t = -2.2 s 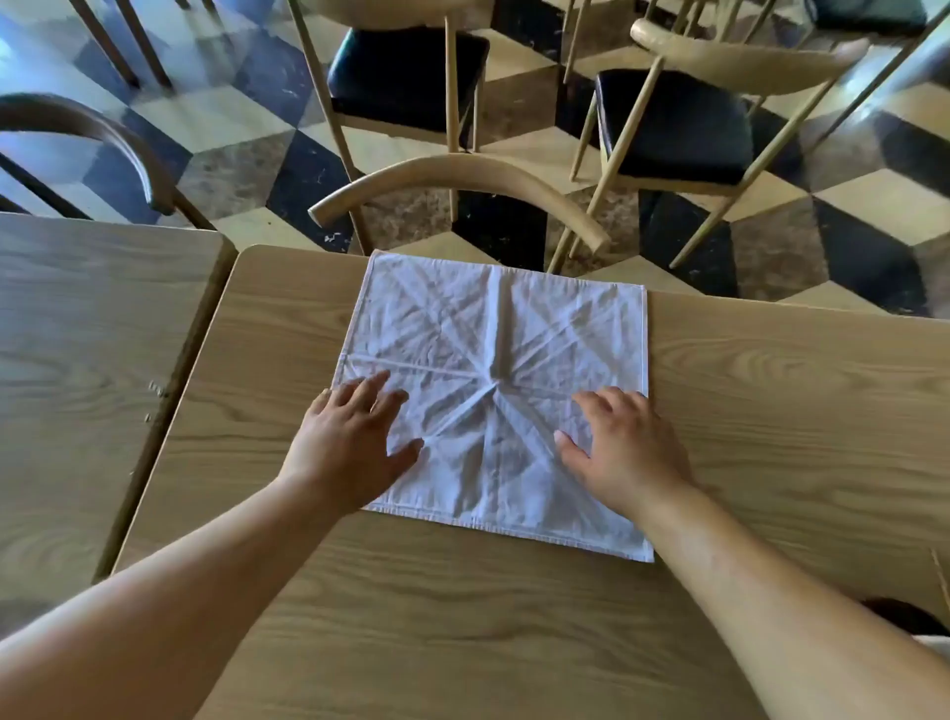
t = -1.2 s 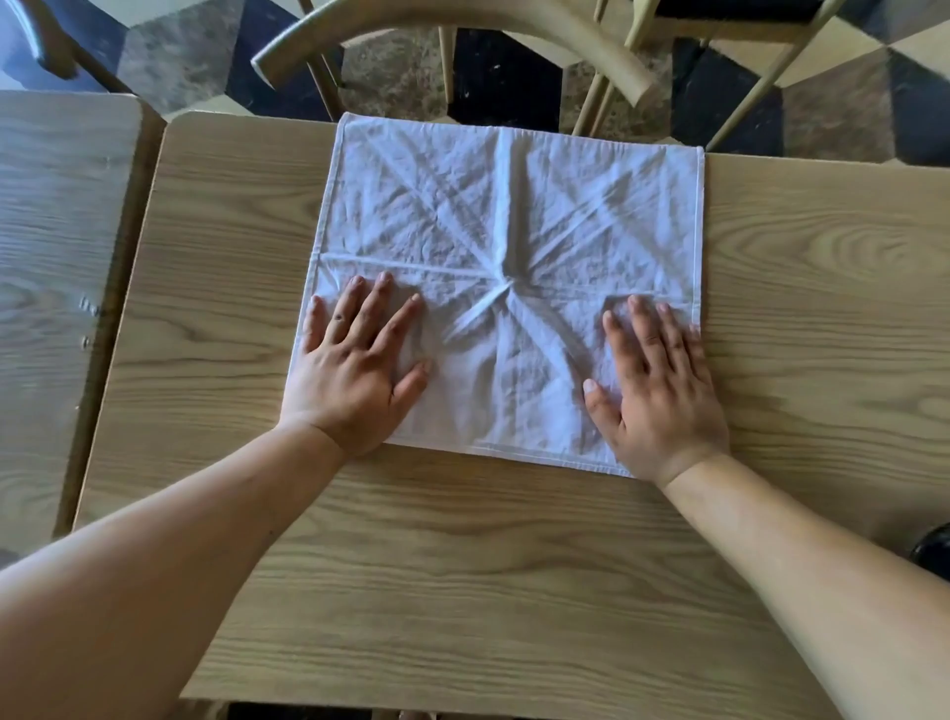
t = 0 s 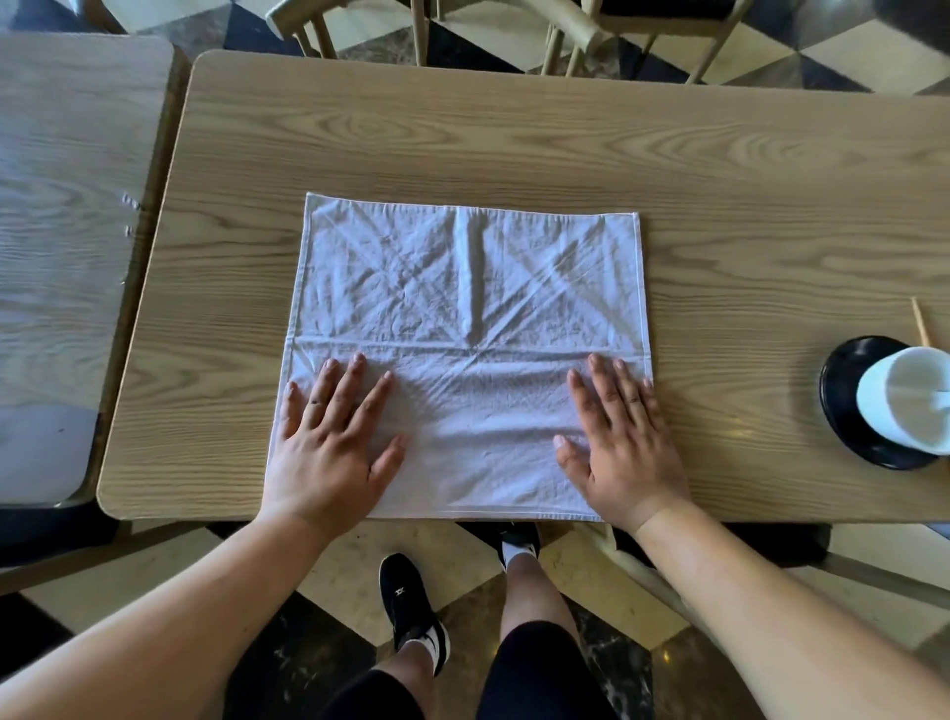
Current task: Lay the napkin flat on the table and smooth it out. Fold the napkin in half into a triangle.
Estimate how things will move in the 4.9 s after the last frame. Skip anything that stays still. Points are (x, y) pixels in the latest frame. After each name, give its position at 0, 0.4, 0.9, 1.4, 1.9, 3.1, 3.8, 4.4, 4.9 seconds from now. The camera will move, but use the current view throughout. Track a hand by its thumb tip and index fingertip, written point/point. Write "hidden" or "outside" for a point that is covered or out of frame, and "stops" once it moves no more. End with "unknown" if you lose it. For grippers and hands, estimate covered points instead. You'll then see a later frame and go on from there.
white cloth napkin: (471, 353) (470, 358) (470, 358) (470, 358) (470, 357) (467, 357) (431, 352) (415, 325) (409, 322)
left hand: (399, 436)/(380, 370) (397, 414)/(365, 366) (329, 362)/(298, 323) (300, 337)/(245, 296) (294, 336)/(240, 299) (292, 336)/(240, 298) (288, 335)/(242, 298) (289, 336)/(243, 300) (299, 335)/(243, 298)
right hand: (564, 439)/(579, 376) (630, 542)/(616, 466) (668, 553)/(641, 486) (656, 536)/(637, 475) (657, 507)/(638, 481) (607, 460)/(609, 456) (376, 284)/(384, 285) (314, 185)/(327, 188) (293, 197)/(293, 173)

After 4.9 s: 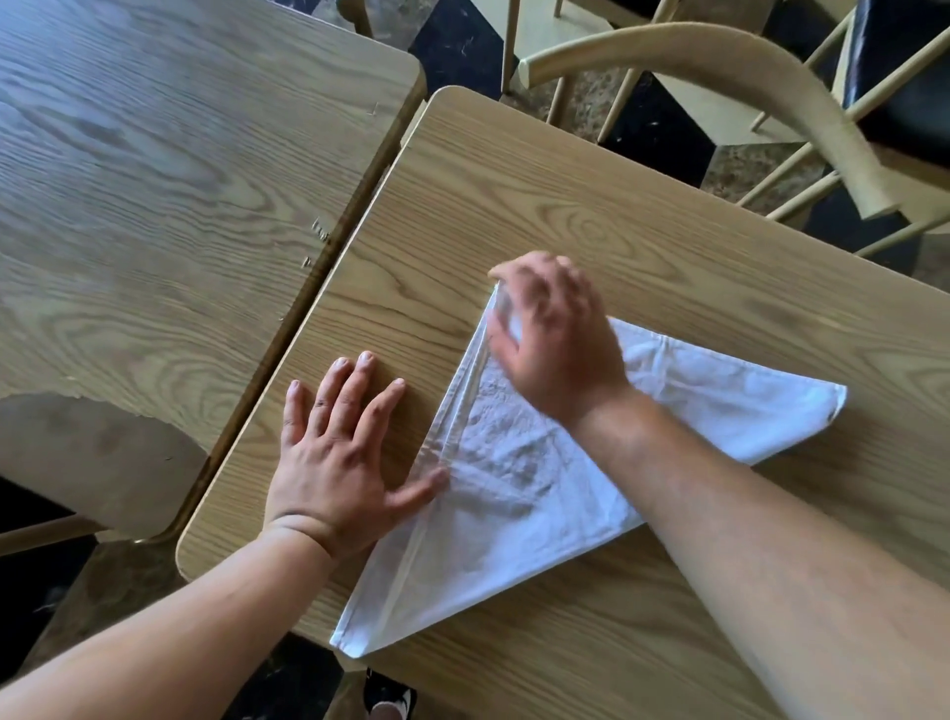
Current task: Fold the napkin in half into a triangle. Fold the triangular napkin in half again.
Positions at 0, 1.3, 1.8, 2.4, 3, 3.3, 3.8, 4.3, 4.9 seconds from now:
white cloth napkin: (546, 457) (556, 424) (556, 424) (556, 424) (548, 430) (512, 453) (500, 473) (496, 474) (482, 483)
left hand: (444, 463)/(393, 380) (653, 472)/(640, 401) (576, 548)/(579, 466) (465, 590)/(455, 489) (468, 593)/(453, 491) (407, 562)/(390, 507) (339, 571)/(361, 530) (365, 571)/(368, 503) (399, 549)/(381, 502)
right hand: (499, 311)/(506, 277) (745, 389)/(753, 332) (749, 390)/(756, 333) (781, 406)/(828, 384) (774, 437)/(825, 370) (600, 490)/(593, 478) (407, 617)/(379, 606) (383, 654)/(374, 606) (596, 587)/(603, 506)

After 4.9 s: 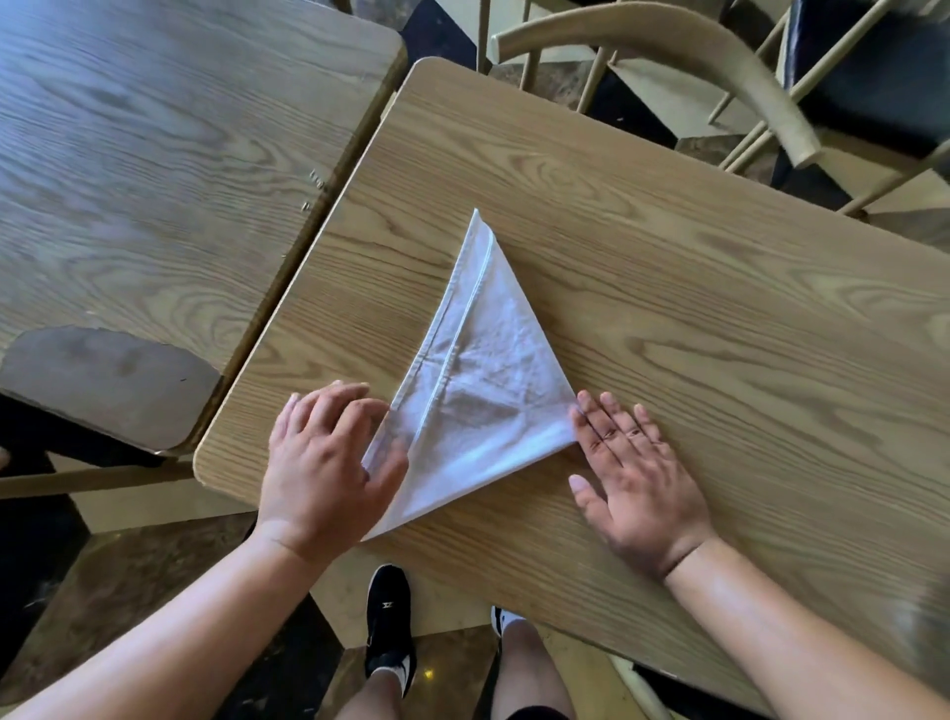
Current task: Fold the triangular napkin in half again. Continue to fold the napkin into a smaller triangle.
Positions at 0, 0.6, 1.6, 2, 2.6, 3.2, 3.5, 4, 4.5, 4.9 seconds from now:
white cloth napkin: (472, 393) (472, 393) (478, 383) (490, 398) (490, 425) (488, 395) (467, 375) (467, 345) (469, 346) (480, 353)
left hand: (399, 441)/(382, 410) (539, 420)/(559, 366) (438, 464)/(382, 427) (436, 500)/(403, 522) (443, 415)/(378, 337) (443, 409)/(399, 319) (420, 385)/(389, 309) (411, 361)/(391, 310) (425, 374)/(389, 309) (427, 376)/(389, 312)
right hand: (577, 477)/(580, 409) (580, 475)/(582, 407) (580, 477)/(580, 411) (475, 550)/(476, 470) (495, 544)/(479, 511) (482, 487)/(478, 485) (477, 369)/(476, 374) (454, 273)/(454, 275) (457, 275)/(467, 252) (436, 406)/(450, 342)

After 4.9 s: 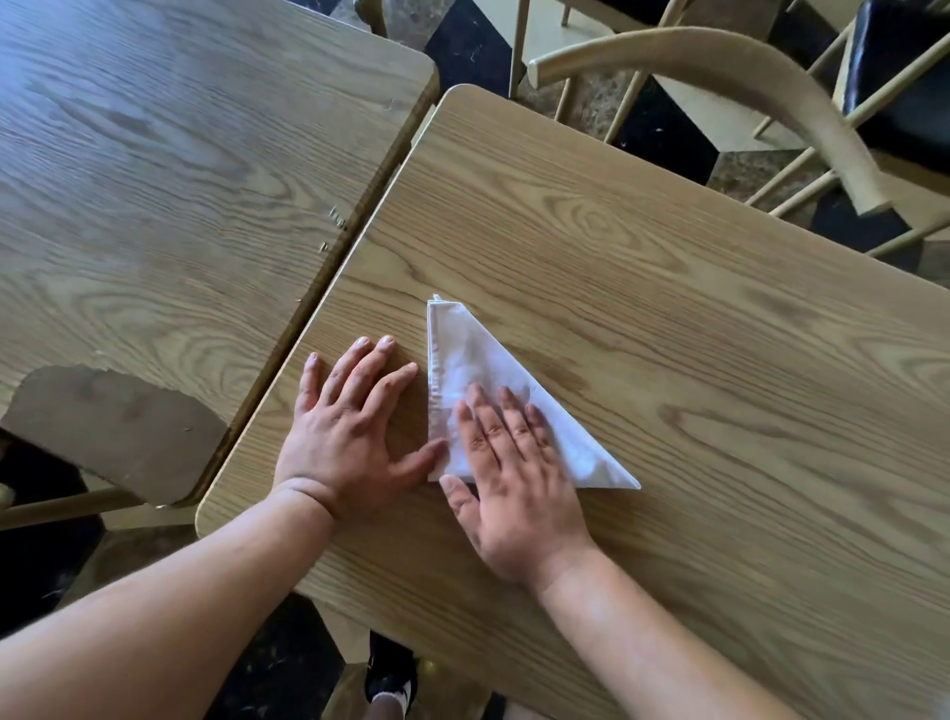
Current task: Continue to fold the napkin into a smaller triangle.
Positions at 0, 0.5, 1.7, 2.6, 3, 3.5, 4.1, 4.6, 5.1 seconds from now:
white cloth napkin: (502, 419) (502, 419) (502, 419) (497, 487) (562, 500) (562, 522) (566, 467) (570, 453) (565, 446)
left hand: (441, 441)/(404, 366) (433, 435)/(406, 368) (495, 375)/(496, 315) (443, 461)/(419, 474) (535, 533)/(514, 538) (524, 514)/(484, 411) (525, 470)/(496, 367) (525, 447)/(497, 368) (523, 427)/(497, 370)
right hand: (449, 476)/(467, 405) (587, 479)/(604, 417) (590, 475)/(608, 415) (588, 507)/(617, 435) (517, 589)/(537, 500) (578, 585)/(541, 545) (578, 479)/(591, 487) (586, 414)/(579, 413) (567, 405)/(577, 403)

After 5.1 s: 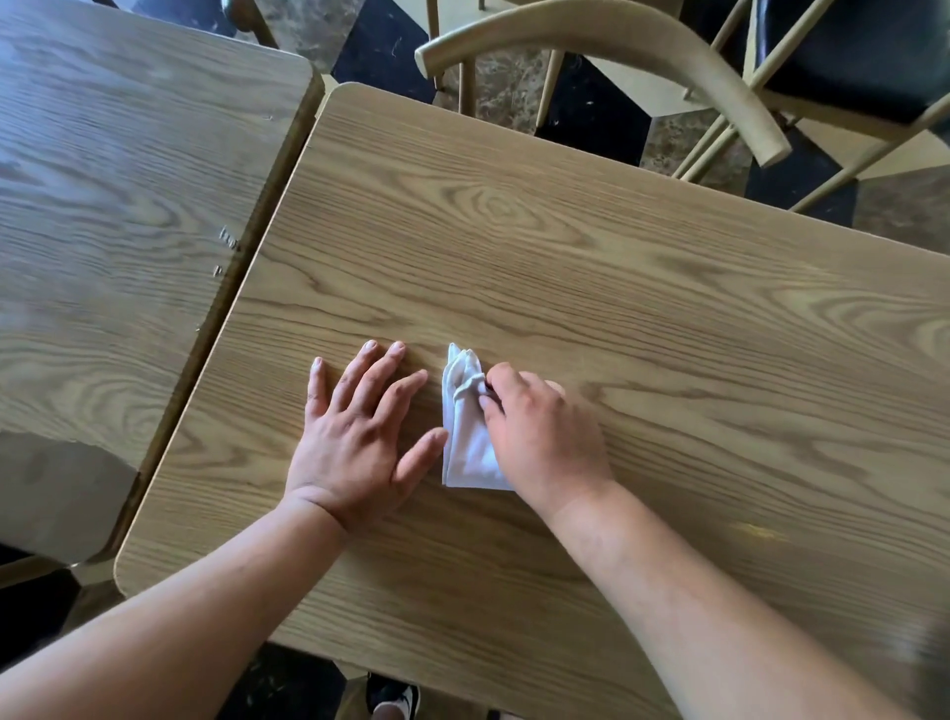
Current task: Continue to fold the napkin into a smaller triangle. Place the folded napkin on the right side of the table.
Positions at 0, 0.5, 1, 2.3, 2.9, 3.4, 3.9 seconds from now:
white cloth napkin: (487, 439) (492, 438) (492, 438) (492, 438) (488, 442) (577, 503) outside
left hand: (439, 427)/(413, 372) (455, 446)/(414, 373) (457, 446)/(415, 371) (473, 392)/(483, 335) (472, 396)/(462, 371) (532, 477)/(513, 482) outside/(946, 603)
right hand: (483, 398)/(494, 394) (445, 490)/(457, 421) (552, 482)/(560, 421) (556, 478)/(562, 420) (555, 479)/(559, 422) (634, 565)/(641, 499) outside

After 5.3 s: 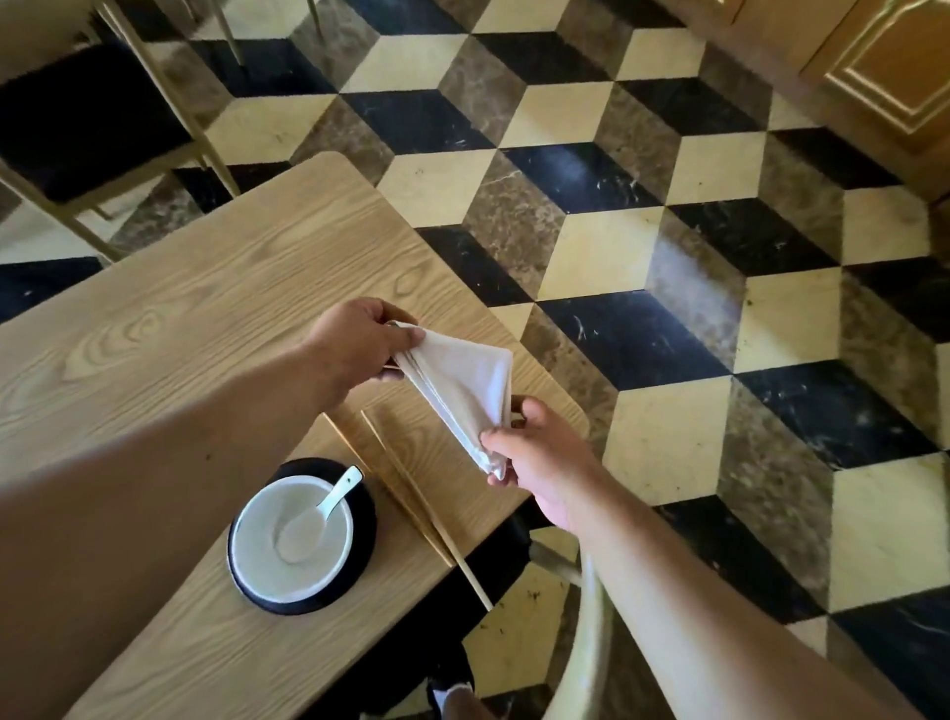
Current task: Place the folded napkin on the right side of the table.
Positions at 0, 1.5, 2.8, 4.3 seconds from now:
left hand: (420, 335)/(414, 332) (425, 315)/(435, 285) (425, 315)/(435, 286) (418, 367)/(416, 318)
right hand: (481, 437)/(487, 421) (474, 408)/(495, 361) (462, 425)/(487, 375) (443, 424)/(481, 373)

